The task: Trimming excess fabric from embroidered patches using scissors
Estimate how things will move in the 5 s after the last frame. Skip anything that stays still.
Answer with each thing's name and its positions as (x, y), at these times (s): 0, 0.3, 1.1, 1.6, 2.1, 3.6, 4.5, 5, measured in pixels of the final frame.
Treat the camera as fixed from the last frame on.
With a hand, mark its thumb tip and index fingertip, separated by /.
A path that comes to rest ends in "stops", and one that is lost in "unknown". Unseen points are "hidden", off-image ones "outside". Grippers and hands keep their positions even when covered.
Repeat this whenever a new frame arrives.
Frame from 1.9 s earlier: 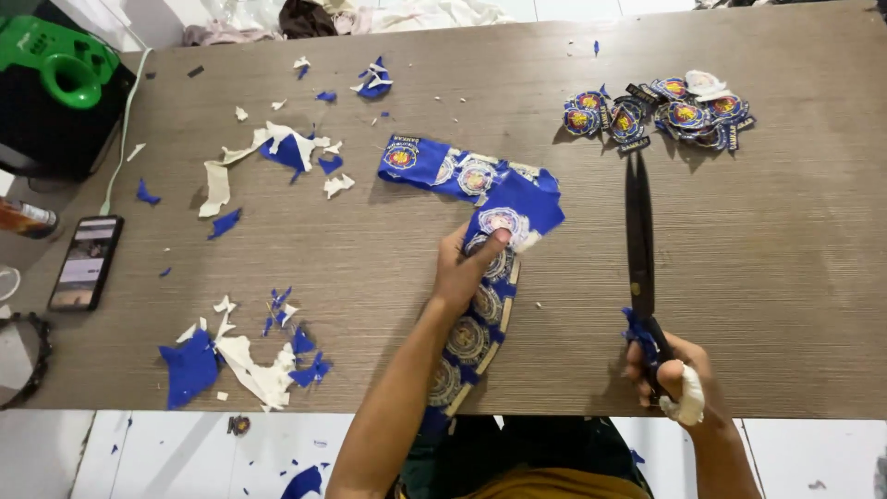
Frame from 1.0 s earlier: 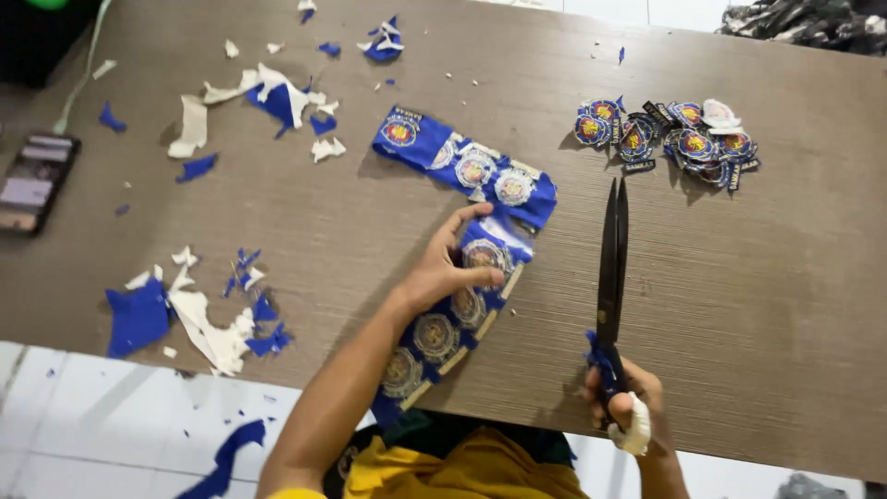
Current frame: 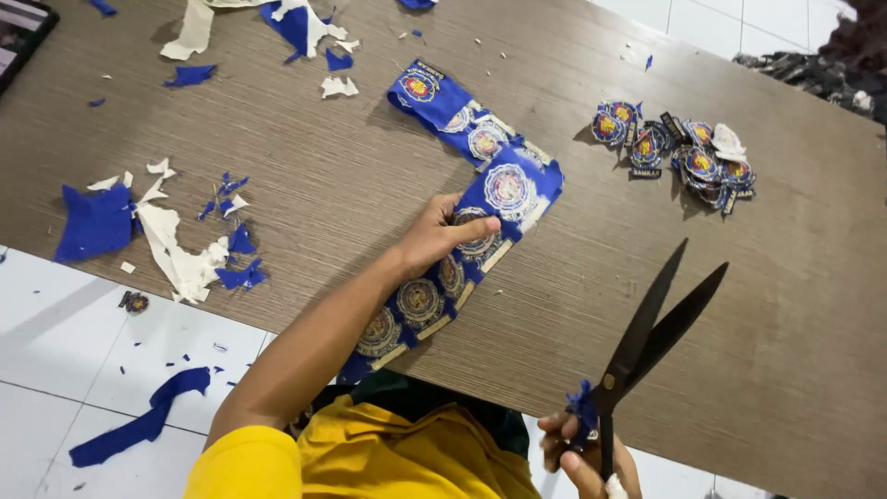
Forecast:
large black scissors: (614, 377) (585, 411) (528, 396) (523, 387) (523, 388) (604, 379) (528, 378) (526, 389)
long blue strip of patches: (455, 266) (463, 271) (462, 308) (464, 305) (459, 303) (445, 281) (453, 298) (454, 299)
left hand: (498, 227)/(495, 224) (502, 271)/(512, 220) (514, 299)/(541, 239) (515, 293)/(538, 234) (510, 289)/(524, 214) (499, 261)/(480, 266) (506, 297)/(511, 289) (504, 306)/(515, 295)
right hand: (567, 450)/(565, 434) (552, 495)/(560, 479) (522, 469)/(515, 491) (505, 470)/(513, 484) (512, 472)/(521, 492) (612, 481)/(559, 468) (535, 464)/(525, 479) (509, 471)/(527, 492)

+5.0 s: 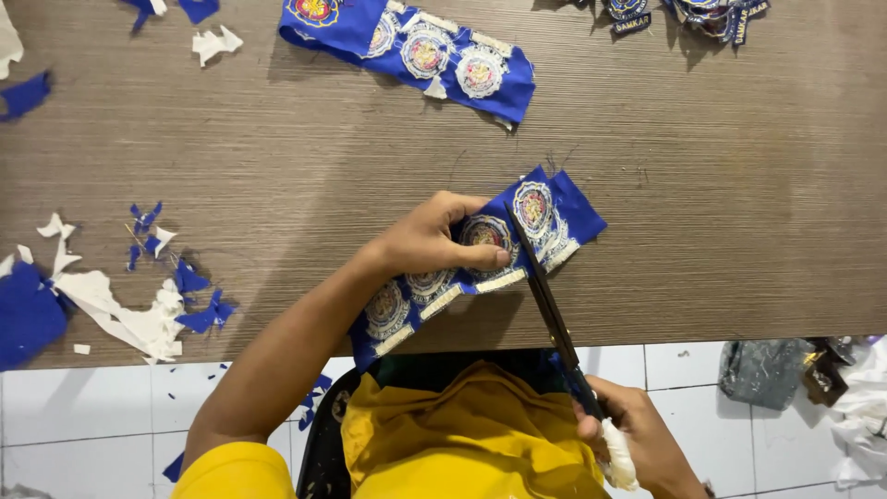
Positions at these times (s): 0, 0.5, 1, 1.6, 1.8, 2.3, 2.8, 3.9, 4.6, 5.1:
large black scissors: (556, 324) (543, 314) (551, 303) (700, 184) (659, 264) (569, 310) (563, 306) (549, 305) (644, 170) (657, 257)
long blue strip of patches: (450, 270) (443, 274) (440, 268) (497, 260) (482, 226) (483, 225) (460, 254) (463, 272) (492, 265) (490, 200)
left hand: (509, 262)/(518, 242) (505, 269)/(507, 253) (477, 248)/(517, 221) (505, 276)/(521, 243) (496, 232)/(510, 187) (501, 234)/(512, 185) (499, 240)/(510, 151) (503, 272)/(536, 217) (518, 233)/(538, 187) (498, 219)/(497, 209)
right hand: (561, 413)/(584, 425) (567, 407)/(571, 408) (555, 389)/(572, 404) (595, 252)/(614, 266) (652, 390)/(620, 346) (629, 423)/(612, 418) (593, 403)/(602, 408) (564, 398)/(585, 401) (546, 257)/(570, 266) (697, 391)/(604, 353)

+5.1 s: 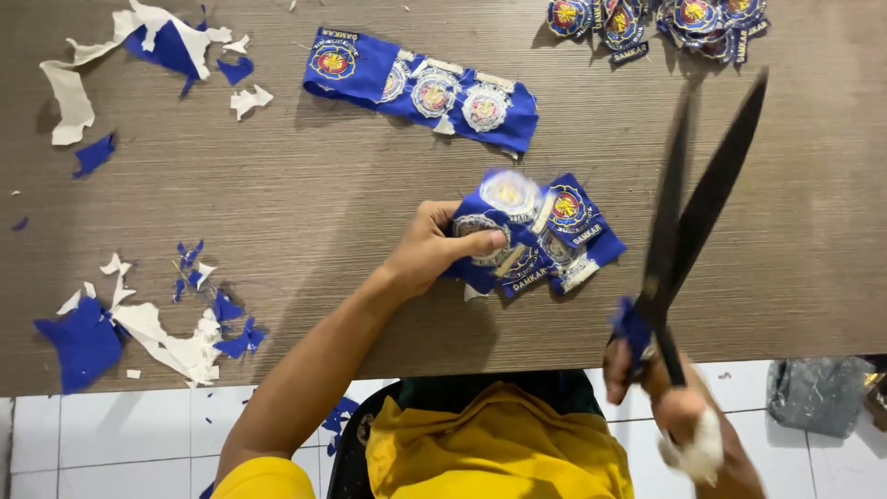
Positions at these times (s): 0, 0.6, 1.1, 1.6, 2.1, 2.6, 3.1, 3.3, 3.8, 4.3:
large black scissors: (661, 274) (584, 325) (581, 328) (577, 325) (580, 304) (601, 219) (705, 176) (770, 205) (780, 221) (745, 201)
long blue strip of patches: (496, 225) (505, 239) (508, 249) (490, 274) (491, 259) (502, 233) (573, 237) (625, 237) (634, 258) (605, 268)
blue embroidered patch square: hidden hidden hidden (453, 210) (453, 210) (453, 210) (453, 210) (453, 210) (663, 216) (648, 214)
left hand: (504, 242)/(503, 233) (510, 271)/(520, 235) (508, 278)/(520, 184) (509, 292)/(530, 200) (502, 258)/(487, 166) (485, 215)/(495, 222) (456, 175)/(449, 174) (464, 187)/(447, 131) (605, 244)/(630, 205) (497, 185)/(480, 129)
right hand: (705, 408)/(617, 371) (606, 421)/(639, 421) (617, 416)/(634, 425) (617, 422)/(632, 427) (596, 400)/(619, 407) (573, 324)/(586, 312) (591, 248)/(615, 257) (634, 251)/(660, 262) (653, 270)/(676, 280) (628, 277)/(645, 284)

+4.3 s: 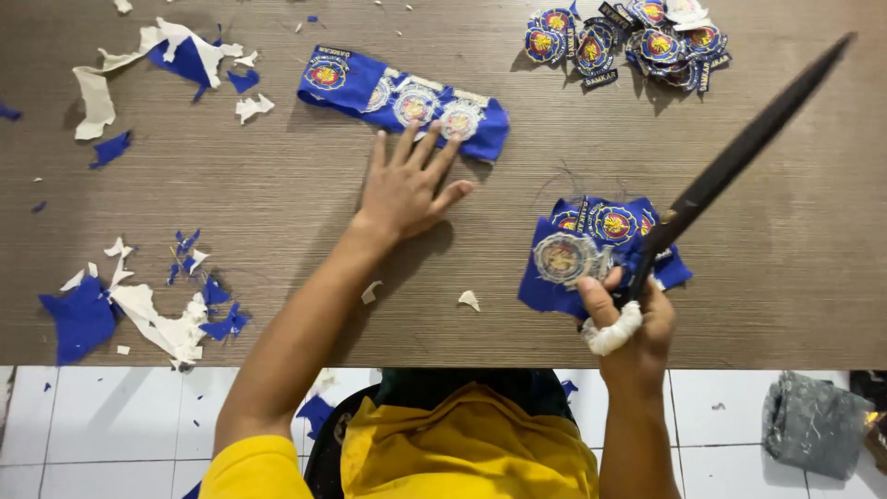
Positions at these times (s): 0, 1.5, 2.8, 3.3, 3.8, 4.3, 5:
large black scissors: (686, 208) (619, 174) (622, 274) (548, 329) (546, 332) (545, 323) (537, 318)
long blue strip of patches: (564, 268) (492, 243) (464, 224) stops
short folded blue strip of patches: (405, 104) (351, 123) stops
left hand: (471, 190)/(458, 140) (497, 257)/(495, 236) (483, 234)/(479, 221) (490, 246)/(480, 233) (484, 243)/(473, 217) (484, 244)/(471, 215) (482, 245)/(468, 211)
right hand: (584, 276)/(600, 284) (529, 248)/(550, 259) (622, 401)/(594, 358) (579, 414)/(570, 428) (560, 416)/(568, 427) (575, 433)/(566, 420) (563, 409)/(565, 417)

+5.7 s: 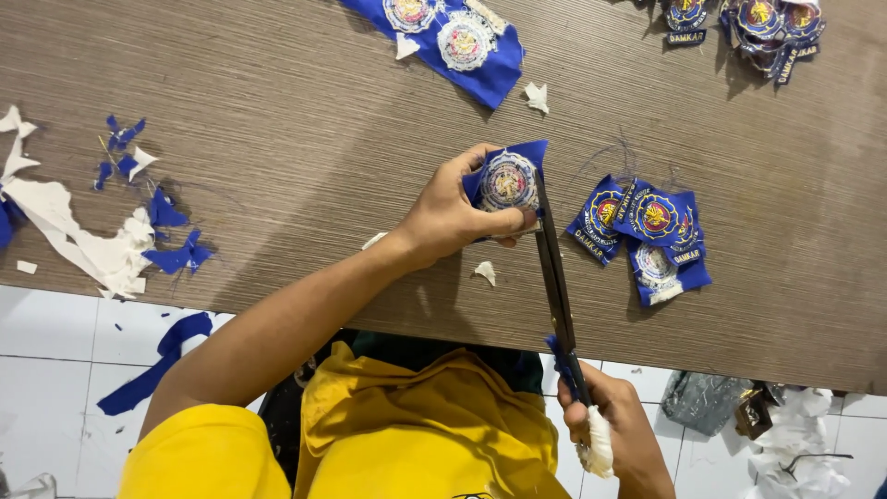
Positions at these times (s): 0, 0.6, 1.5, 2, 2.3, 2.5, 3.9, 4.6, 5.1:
long blue strip of patches: (507, 184) (502, 187) (516, 228) (513, 230) (510, 230) (510, 230) (509, 137) (523, 145) (535, 158)
left hand: (531, 221)/(518, 173) (528, 195)/(514, 180) (539, 235)/(525, 221) (529, 227)/(525, 219) (526, 229)/(527, 219) (529, 230)/(531, 220) (509, 171)/(509, 153) (525, 196)/(519, 172) (526, 199)/(522, 165)
right hand: (555, 401)/(559, 402) (566, 395)/(567, 405) (559, 386)/(555, 396) (553, 386)/(562, 401) (551, 390)/(567, 406) (557, 393)/(571, 411) (587, 413)/(558, 394) (591, 423)/(554, 393) (561, 401)/(551, 368)

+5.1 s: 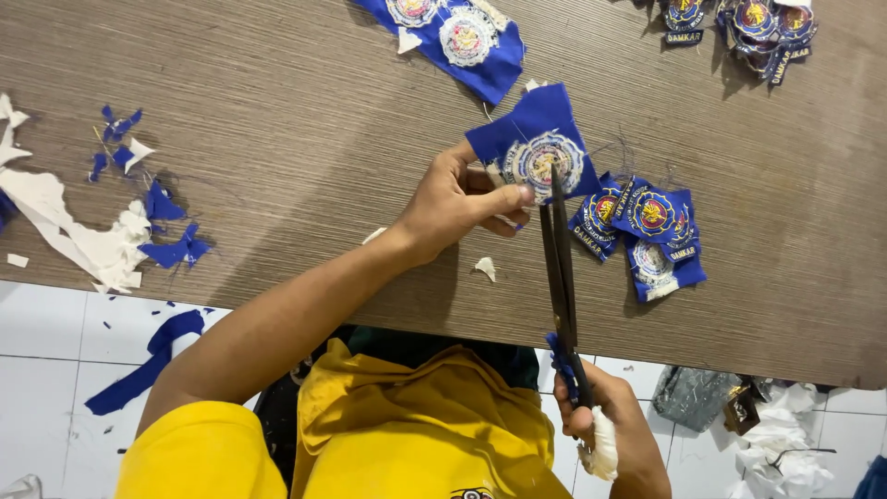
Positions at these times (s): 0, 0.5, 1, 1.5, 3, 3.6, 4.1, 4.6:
long blue strip of patches: (536, 154) (545, 161) (571, 164) (571, 176) (584, 185) (571, 184) (555, 182) (544, 197)
left hand: (527, 195)/(523, 161) (534, 207)/(540, 149) (531, 196)/(539, 160) (536, 209)/(508, 155) (532, 210)/(534, 182) (538, 219)/(531, 138) (531, 219)/(517, 152) (533, 231)/(506, 178)
right hand: (559, 396)/(549, 364) (572, 395)/(557, 386) (585, 416)/(566, 400) (572, 406)/(553, 367) (557, 391)/(567, 392) (557, 396)/(573, 395) (547, 389)/(553, 361) (559, 397)/(576, 396)

